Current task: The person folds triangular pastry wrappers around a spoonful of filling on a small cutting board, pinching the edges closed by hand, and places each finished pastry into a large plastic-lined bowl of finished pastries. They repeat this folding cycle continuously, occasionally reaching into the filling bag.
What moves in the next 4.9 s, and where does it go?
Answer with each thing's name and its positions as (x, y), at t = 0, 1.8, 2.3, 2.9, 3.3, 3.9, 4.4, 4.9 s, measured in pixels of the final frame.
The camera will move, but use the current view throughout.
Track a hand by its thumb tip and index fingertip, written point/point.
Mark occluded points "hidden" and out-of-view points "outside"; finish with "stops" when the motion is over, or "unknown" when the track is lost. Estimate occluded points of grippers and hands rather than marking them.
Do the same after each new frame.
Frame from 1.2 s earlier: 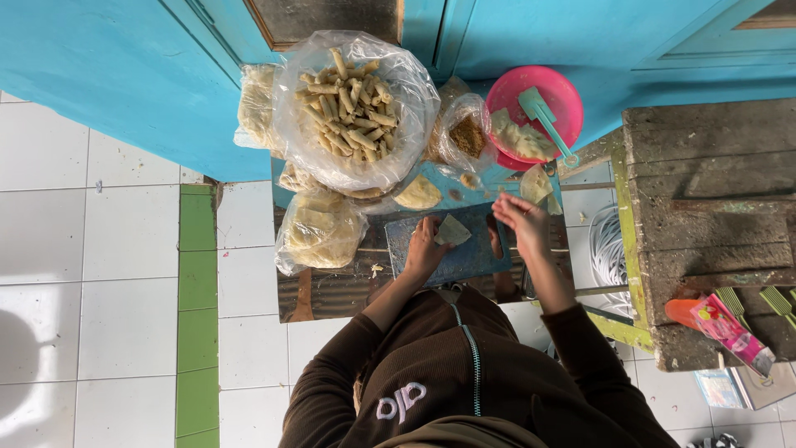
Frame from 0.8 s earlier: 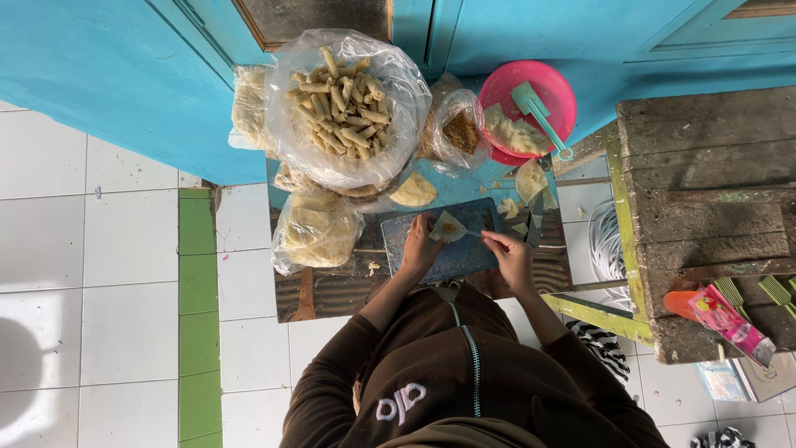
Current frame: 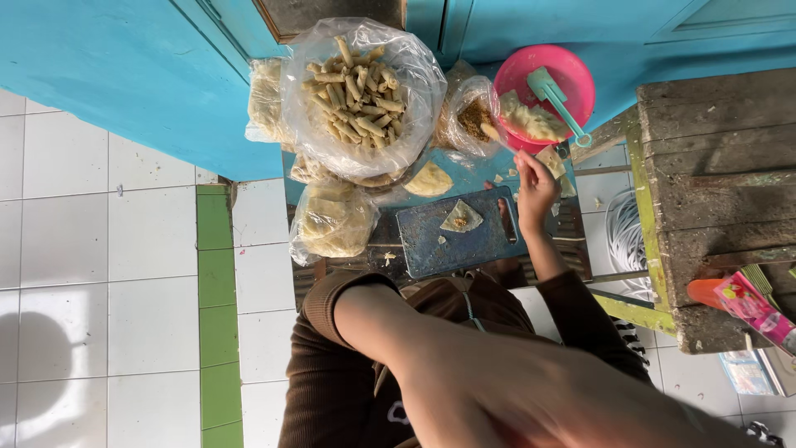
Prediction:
right hand: (521, 162)/(522, 152) (491, 143)/(498, 126) (501, 199)/(502, 189) (495, 213)/(499, 201) (477, 230)/(487, 226) (474, 232)/(480, 223) (468, 246)/(469, 229) (469, 230)/(471, 220)

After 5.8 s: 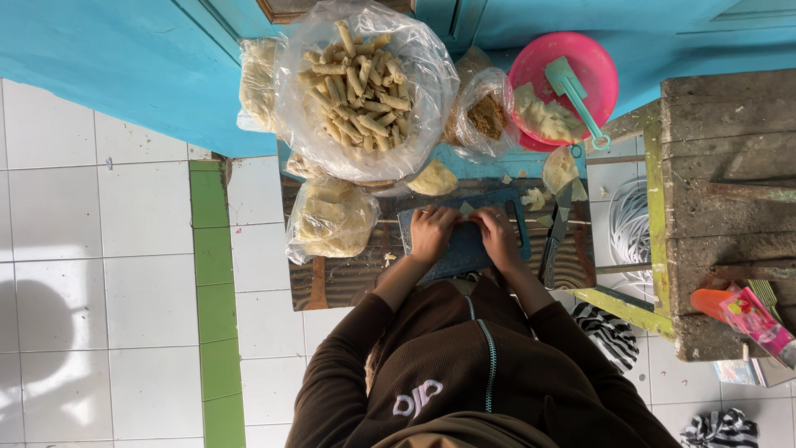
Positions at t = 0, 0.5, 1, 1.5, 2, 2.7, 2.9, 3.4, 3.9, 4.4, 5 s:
triangular pastry wrapper: (466, 214) (465, 212) (466, 207) (490, 146) hidden hidden hidden hidden hidden hidden hidden
triangular pastry wrapper: hidden hidden hidden hidden (430, 177) (450, 162) (490, 169) (479, 208) (484, 209) (479, 208) (471, 213)
left hand: (460, 219)/(457, 216) (461, 213)/(457, 213) (455, 201)/(445, 202) (426, 200)/(411, 188) (418, 188)/(413, 176) (428, 181)/(415, 176) (428, 189)/(411, 179) (468, 216)/(461, 211) (474, 213)/(464, 210) (468, 213)/(457, 206) (462, 218)/(455, 204)
right hand: (474, 219)/(473, 213) (474, 215)/(476, 211) (482, 215)/(472, 204) (496, 161)/(505, 155) (431, 186)/(429, 180) (455, 149)/(452, 151) (501, 155)/(498, 157) (527, 148)/(538, 121) (531, 132)/(530, 116) (495, 208)/(477, 191) (495, 217)/(470, 199)

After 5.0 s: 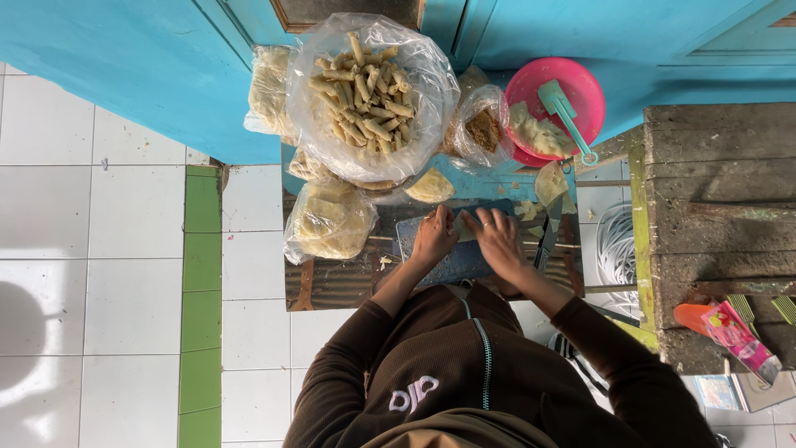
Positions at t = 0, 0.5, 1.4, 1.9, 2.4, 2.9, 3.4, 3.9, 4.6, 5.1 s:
small clear plastic spoon: hidden hidden (502, 139) (496, 148) (500, 183) (482, 237) (487, 239) (506, 154) hidden hidden
right hand: (487, 232)/(463, 213) (486, 232)/(463, 215) (503, 151)/(508, 139) (504, 155)/(506, 149) (515, 203)/(515, 195) (500, 248)/(501, 242) (503, 250)/(503, 244) (521, 175)/(524, 171) (470, 224)/(469, 213) (465, 230)/(462, 209)

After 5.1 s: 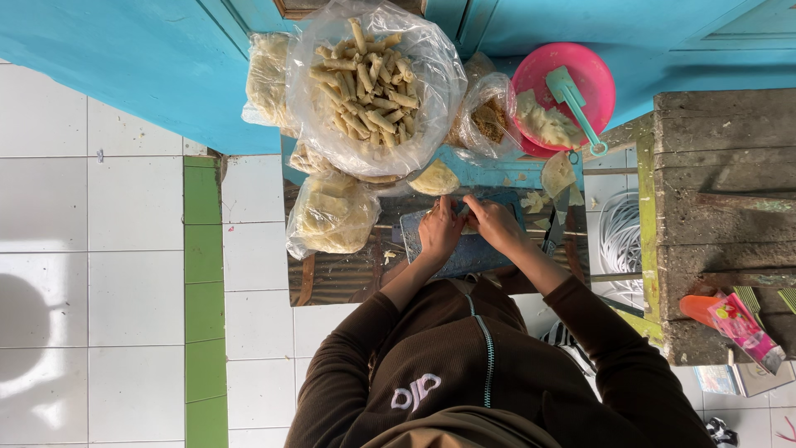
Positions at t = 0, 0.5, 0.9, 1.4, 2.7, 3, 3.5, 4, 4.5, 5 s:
left hand: (462, 217)/(453, 206) (464, 218)/(453, 207) (465, 220)/(453, 208) (467, 217)/(452, 208) (457, 225)/(451, 212) (455, 232)/(448, 213) (451, 229)/(449, 214) (450, 240)/(456, 223) (459, 221)/(456, 219) (462, 233)/(459, 224)
right hand: (468, 221)/(465, 200) (470, 218)/(479, 209) (492, 229)/(473, 204) (489, 231)/(467, 203) (484, 223)/(492, 212) (479, 229)/(489, 226) (478, 228)/(488, 221) (473, 231)/(478, 211) (470, 224)/(477, 214) (475, 226)/(474, 221)

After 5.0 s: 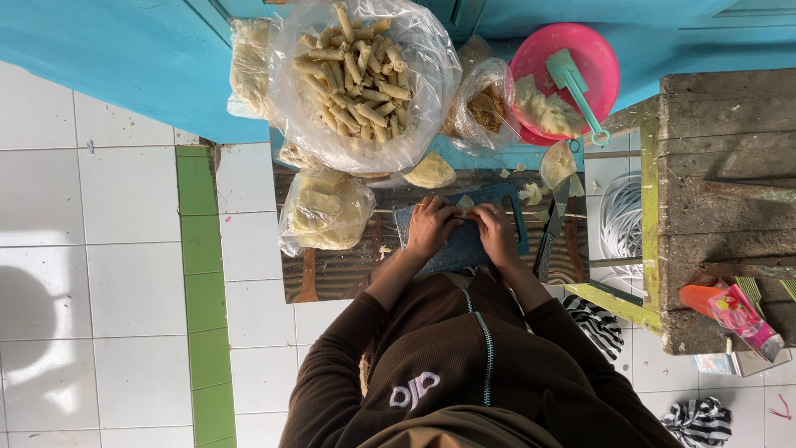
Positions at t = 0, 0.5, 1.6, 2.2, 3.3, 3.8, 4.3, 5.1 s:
triangular pastry wrapper: (464, 212) (466, 208) (463, 205) (470, 175) hidden hidden hidden hidden
triangular pastry wrapper: hidden hidden hidden hidden hidden (432, 172) (490, 183) (471, 220)
left hand: (460, 222)/(458, 213) (460, 209)/(452, 207) (460, 205)/(454, 204) (419, 185)/(408, 178) (419, 180)/(413, 173) (417, 177)/(414, 170) (446, 202)/(438, 191) (462, 217)/(454, 213)
right hand: (473, 215)/(472, 209) (471, 210)/(477, 207) (472, 207)/(473, 199) (478, 179)/(482, 163) (428, 177)/(428, 170) (441, 160)/(442, 158) (490, 192)/(490, 188) (540, 208)/(546, 205)

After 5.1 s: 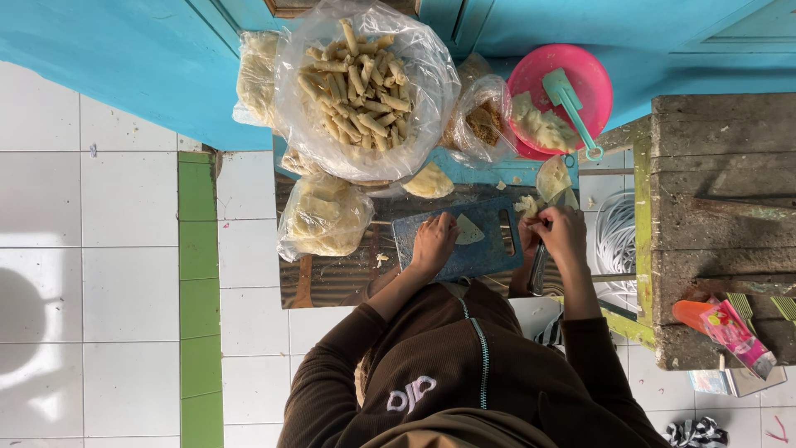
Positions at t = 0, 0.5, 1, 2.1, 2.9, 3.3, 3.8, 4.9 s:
left hand: (459, 229)/(451, 224) (454, 232)/(452, 219) (449, 233)/(447, 214) (456, 234)/(455, 217) (453, 225)/(447, 208) stops
right hand: (536, 222)/(542, 219) (536, 226)/(534, 223) (496, 196)/(497, 187) (520, 137)/(523, 126) (488, 227)/(475, 215) (487, 230)/(460, 212) (498, 236)/(465, 214) (509, 150)/(511, 136)

